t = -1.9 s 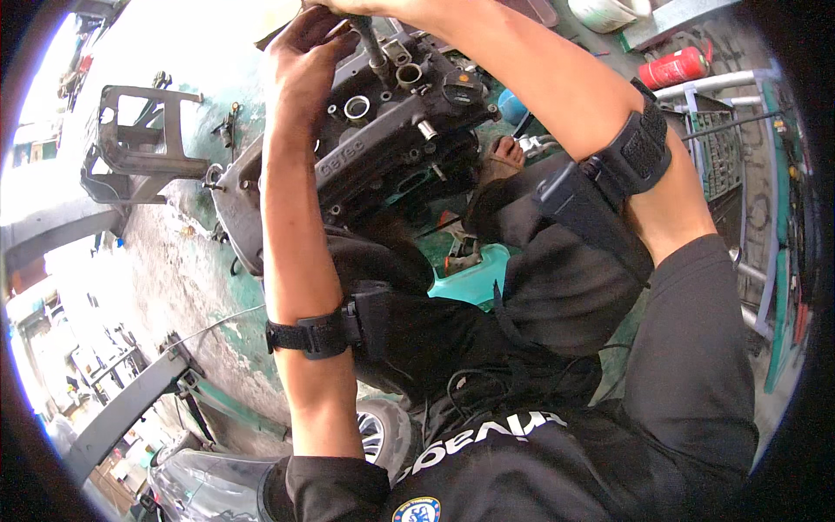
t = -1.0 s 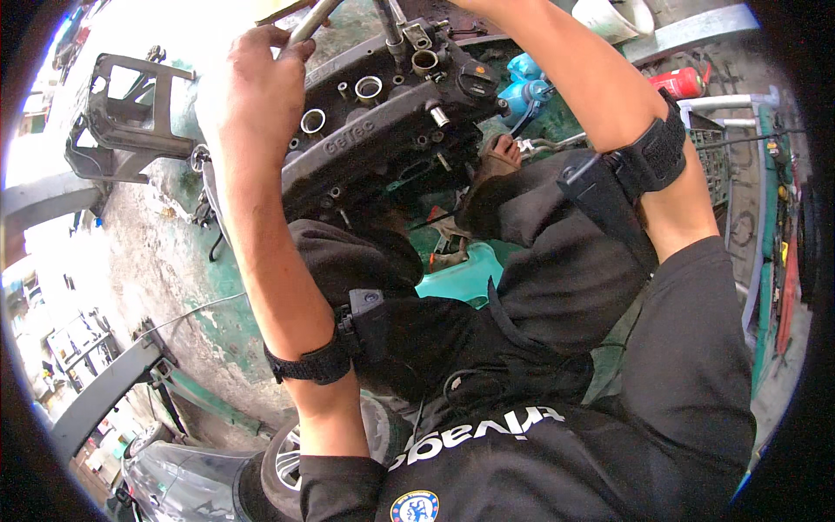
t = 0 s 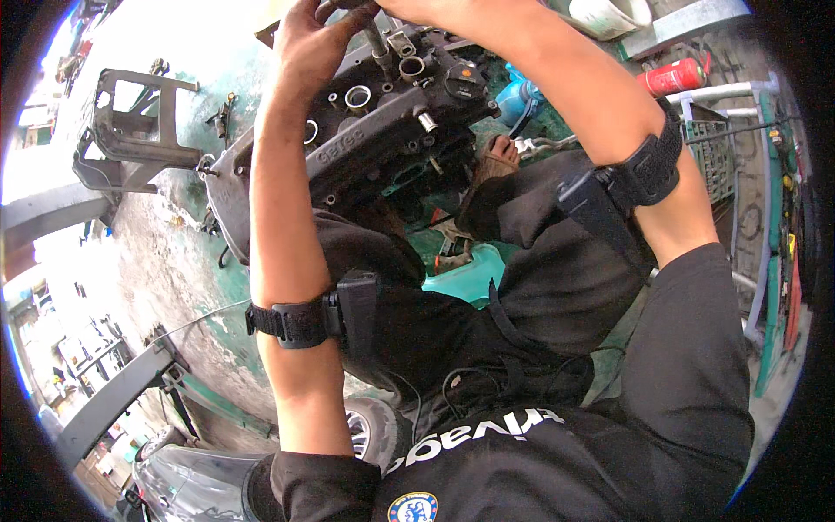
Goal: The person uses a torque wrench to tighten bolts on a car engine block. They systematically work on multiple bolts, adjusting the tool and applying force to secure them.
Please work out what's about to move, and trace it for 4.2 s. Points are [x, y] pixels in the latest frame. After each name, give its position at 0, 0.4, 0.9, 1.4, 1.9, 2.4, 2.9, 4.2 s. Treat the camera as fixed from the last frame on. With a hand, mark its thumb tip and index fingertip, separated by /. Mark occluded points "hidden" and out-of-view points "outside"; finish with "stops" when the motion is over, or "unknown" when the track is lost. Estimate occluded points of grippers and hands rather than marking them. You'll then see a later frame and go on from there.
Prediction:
long steel ratchet wrench with socket extension: [373, 31] [383, 34] [382, 55] [382, 56] [382, 54] [380, 54] [415, 100] [378, 44]
left hand: [368, 9]/outside [388, 5]/outside outside [358, 12]/outside [293, 9]/outside [279, 30]/[272, 50] [363, 10]/[385, 25] [352, 25]/[342, 12]

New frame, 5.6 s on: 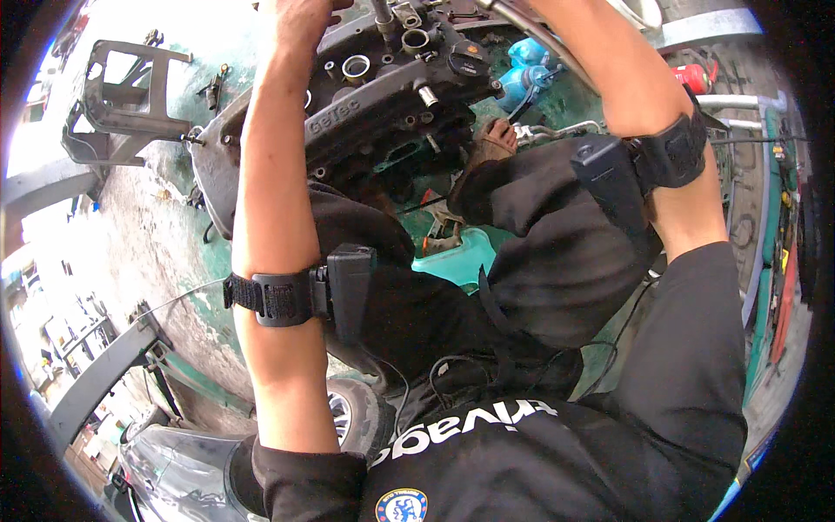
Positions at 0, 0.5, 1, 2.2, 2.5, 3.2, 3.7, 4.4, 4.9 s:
long steel ratchet wrench with socket extension: [522, 22] [523, 23] [386, 26] [471, 66] [387, 29] [388, 30] [493, 43] [436, 70] [471, 27]
left hand: outside outside outside outside outside [334, 2]/[328, 4] [309, 2]/[304, 6] outside/[316, 5] [326, 15]/[323, 20]

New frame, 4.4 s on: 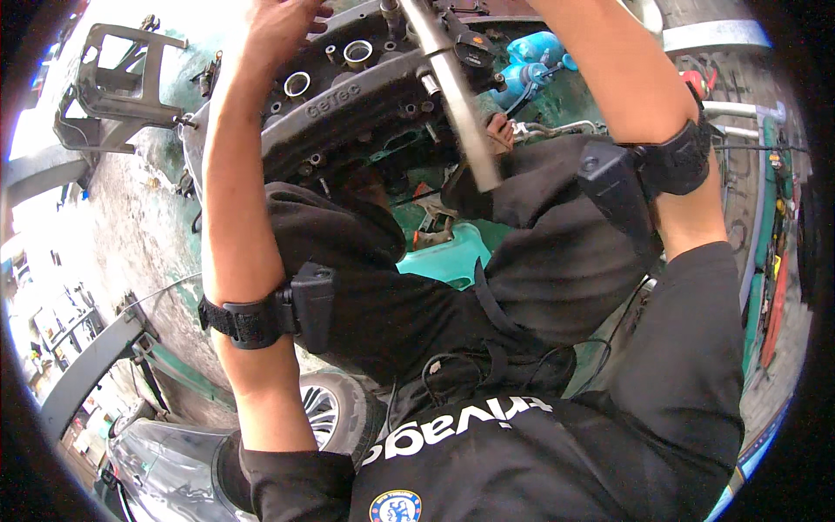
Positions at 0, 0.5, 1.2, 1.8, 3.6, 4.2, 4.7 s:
long steel ratchet wrench with socket extension: [440, 59] [480, 16] outside outside outside outside outside
left hand: outside outside/[328, 3] [324, 0]/[326, 7] outside outside outside outside

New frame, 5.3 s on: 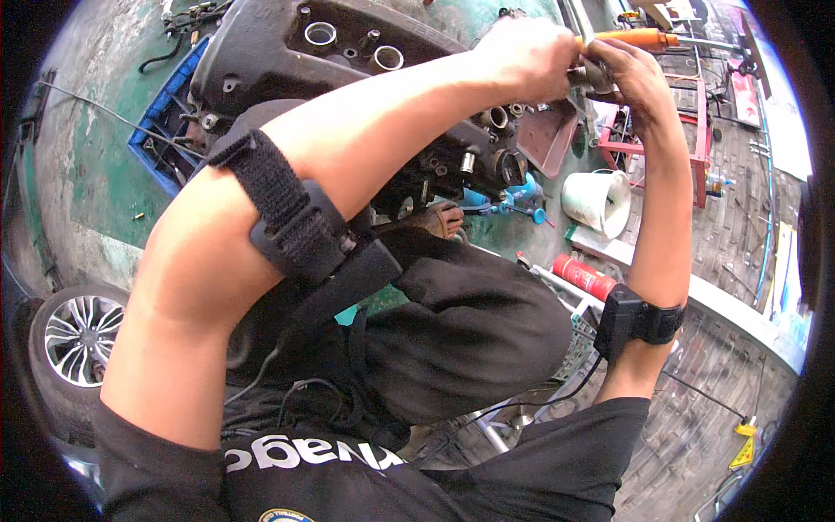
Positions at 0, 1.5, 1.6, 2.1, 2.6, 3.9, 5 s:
long steel ratchet wrench with socket extension: [590, 76] [575, 46] [572, 36] [538, 25] [602, 114] [620, 136] [640, 232]
left hand: [559, 70]/[561, 54] [572, 55]/[570, 58] [560, 62]/[563, 54] outside/[556, 30] [598, 127]/[591, 138] [497, 111]/[493, 96] [480, 116]/[475, 104]
right hand: [584, 47]/[579, 45] [594, 63]/[580, 23] [595, 46]/[578, 25] [592, 70]/[568, 33] [565, 56]/[557, 63] [613, 153]/[619, 139] [625, 249]/[631, 235]

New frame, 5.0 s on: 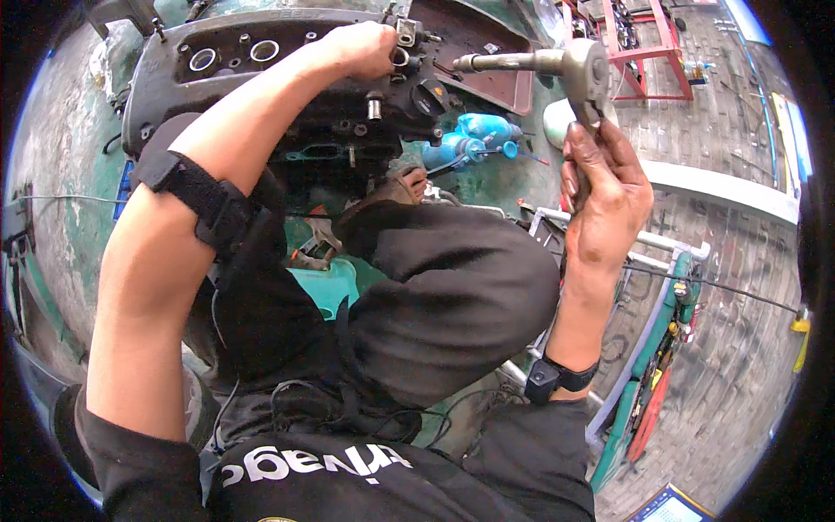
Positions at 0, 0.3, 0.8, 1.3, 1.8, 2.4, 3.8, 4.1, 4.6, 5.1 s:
long steel ratchet wrench with socket extension: [587, 104] [567, 117] [511, 147] [519, 108] [378, 42] [330, 53] [283, 58] [314, 46] [318, 40] [307, 38]
left hand: [386, 67]/[380, 58] [372, 52]/[371, 44] [342, 17]/[342, 6] [371, 8]/outside [278, 15]/outside [253, 5]/outside [208, 255]/[217, 258] [220, 256]/[228, 263] [224, 260]/[235, 257] [230, 258]/[235, 256]
right hand: [574, 129]/[581, 114] [554, 142]/[568, 116] [502, 165]/[518, 141] [509, 125]/[519, 104] outside outside [235, 4]/[235, 8] outside outside/[296, 17] [289, 9]/[278, 16]

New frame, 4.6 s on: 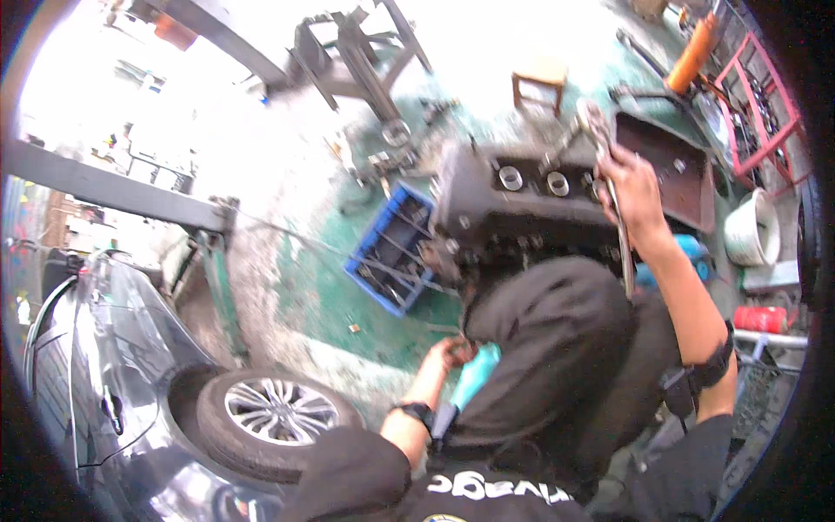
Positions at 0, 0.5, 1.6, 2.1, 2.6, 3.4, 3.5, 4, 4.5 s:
long steel ratchet wrench with socket extension: [612, 193] [599, 187] [590, 186] [591, 189] [591, 188] [593, 187] [597, 181] [597, 170] [577, 175]
right hand: [600, 157]/[597, 173] [588, 163]/[578, 165] [578, 162]/[572, 164] [577, 163]/[574, 169] [578, 160]/[574, 166] [582, 151]/[576, 160] [586, 148]/[580, 157] [563, 130]/[561, 141] [561, 135]/[560, 143]

